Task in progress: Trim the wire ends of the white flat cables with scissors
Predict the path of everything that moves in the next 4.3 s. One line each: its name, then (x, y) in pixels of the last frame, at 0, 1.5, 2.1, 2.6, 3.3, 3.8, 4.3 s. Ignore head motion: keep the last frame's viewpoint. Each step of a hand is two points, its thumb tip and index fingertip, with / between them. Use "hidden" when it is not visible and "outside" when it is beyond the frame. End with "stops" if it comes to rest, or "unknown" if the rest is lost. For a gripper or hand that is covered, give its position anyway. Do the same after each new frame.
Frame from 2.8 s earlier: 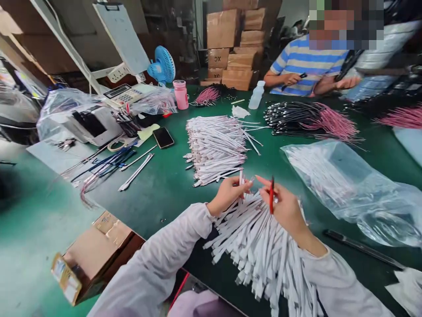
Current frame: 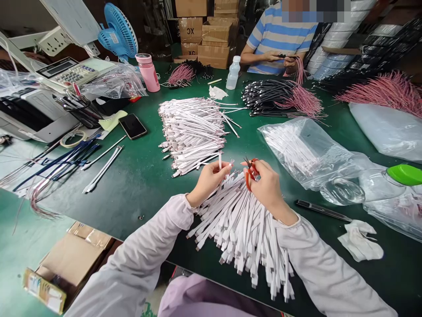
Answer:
red-handled scissors: (250, 173) (250, 174) (265, 159) (266, 156) stops
single white flat cable: (220, 168) (228, 172) (227, 166) (211, 165) hidden hidden hidden
pile of white flat cables: (243, 224) (243, 224) (243, 224) (243, 224) (244, 239) (239, 211) (239, 210)
left hand: (235, 166)/(232, 171) (235, 170)/(242, 174) (233, 159)/(241, 165) (232, 181)/(228, 176) (259, 250)/(252, 249) (277, 251)/(274, 237) (256, 261)/(269, 254)
right hand: (248, 171)/(244, 169) (243, 169)/(236, 160) (255, 162)/(257, 159) (288, 180)/(292, 185) (238, 218)/(244, 218) (234, 211)/(231, 193) (243, 181)/(244, 174)

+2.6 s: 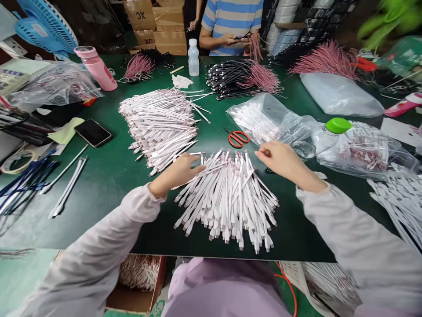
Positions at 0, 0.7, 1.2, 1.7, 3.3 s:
pile of white flat cables: (228, 197) (226, 215) (218, 192) (219, 192) (244, 187)
bundle of white flat cables: hidden hidden hidden (219, 205) (279, 237)
left hand: (207, 166)/(204, 163) (234, 219)/(231, 221) (251, 216)/(250, 205) (240, 231)/(250, 222) unknown
right hand: (257, 154)/(261, 158) (220, 199)/(225, 197) (214, 193)/(209, 178) (218, 164)/(217, 158) (269, 279)/(262, 258)

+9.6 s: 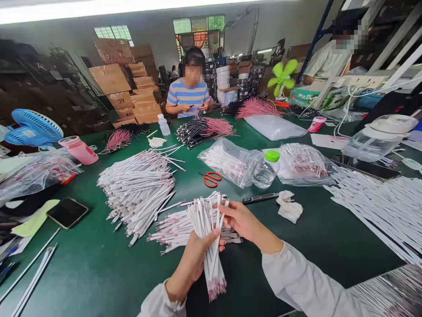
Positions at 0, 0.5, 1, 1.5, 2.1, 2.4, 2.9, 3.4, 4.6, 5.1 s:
bundle of white flat cables: (210, 244) (213, 247) (212, 248) (209, 243) (211, 245) (207, 245) (206, 258) stops
white wiping cloth: (289, 206) (289, 206) (289, 206) (289, 206) (289, 206) (289, 206) (289, 206) (293, 200) (290, 157) (293, 161)
left hand: (223, 229)/(218, 228) (222, 229)/(218, 228) (221, 231)/(217, 227) (215, 226)/(214, 226) (220, 230)/(216, 222) (215, 224)/(214, 219) (221, 233)/(220, 235) (222, 231)/(219, 247) (222, 234)/(218, 246) (222, 235)/(218, 243)
right hand: (219, 207)/(217, 211) (216, 208)/(225, 213) (216, 208)/(223, 216) (215, 210)/(216, 212) (210, 211)/(218, 219) (213, 210)/(204, 210) (270, 199)/(275, 190) (298, 177)/(306, 182) (277, 155)/(282, 152) unknown

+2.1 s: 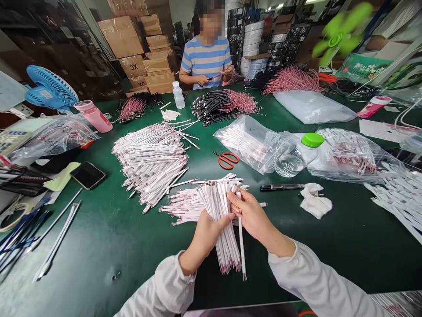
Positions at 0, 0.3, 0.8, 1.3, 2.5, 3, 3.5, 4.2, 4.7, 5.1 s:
bundle of white flat cables: (223, 225) (219, 224) (217, 235) (214, 232) (215, 233) (214, 234) (212, 232) (216, 228) stops
white wiping cloth: (315, 201) (315, 201) (315, 201) (328, 193) (333, 141) (339, 146) (345, 150) (243, 220) stops
clear jar with green lid: (297, 156) (297, 156) (297, 156) (297, 156) (299, 154) (303, 158) (307, 162) (298, 161) stops
left hand: (234, 211)/(229, 203) (230, 206)/(228, 200) (236, 216)/(234, 216) (237, 213)/(231, 228) (237, 216)/(230, 227) (237, 218)/(230, 223) stops
right hand: (227, 192)/(233, 200) (229, 191)/(217, 190) (298, 188)/(303, 178) (344, 167)/(351, 174) (316, 137)/(324, 134) unknown

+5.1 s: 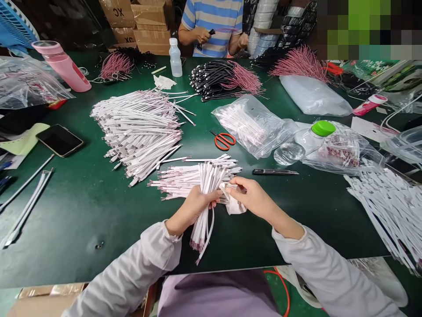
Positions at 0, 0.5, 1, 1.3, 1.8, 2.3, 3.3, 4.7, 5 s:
bundle of white flat cables: (205, 205) (205, 205) (207, 207) (208, 210) (214, 209) stops
white wiping cloth: (233, 199) (232, 198) (280, 197) (284, 191) stops
left hand: (226, 191)/(218, 201) (226, 192)/(219, 200) (228, 195)/(226, 191) (231, 198)/(226, 192) (228, 197)/(226, 188) (230, 194)/(224, 192) (224, 186)/(222, 182) (223, 187)/(218, 177) (224, 188)/(218, 182)
right hand: (227, 188)/(232, 194) (226, 187)/(233, 192) (270, 183)/(270, 175) (227, 187)/(223, 188) (223, 182)/(228, 182) (225, 174)/(230, 183) (224, 175)/(223, 181) (223, 177)/(220, 175) (224, 176)/(222, 180)

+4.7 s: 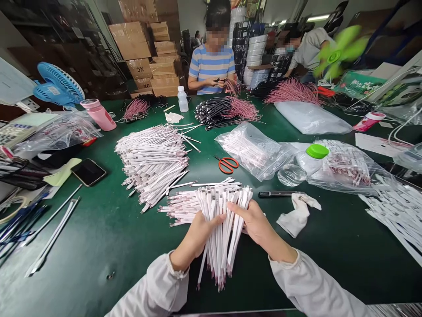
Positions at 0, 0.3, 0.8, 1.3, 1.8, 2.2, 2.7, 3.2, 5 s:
bundle of white flat cables: (221, 233) (221, 233) (222, 235) (224, 231) (226, 232) (228, 234) (225, 235) (227, 236) (237, 210)
left hand: (228, 212)/(224, 202) (229, 213)/(223, 206) (231, 219)/(227, 210) (228, 215)/(225, 206) (229, 213)/(224, 214) (231, 216)/(228, 217) (231, 218)/(225, 212) (234, 219)/(228, 229) (256, 202)/(249, 196)
right hand: (227, 202)/(225, 200) (228, 201)/(227, 205) (223, 208)/(220, 207) (231, 198)/(229, 201) (230, 201)/(235, 207) (228, 204)/(237, 211) (227, 206)/(229, 212) (236, 199)/(232, 208) unknown

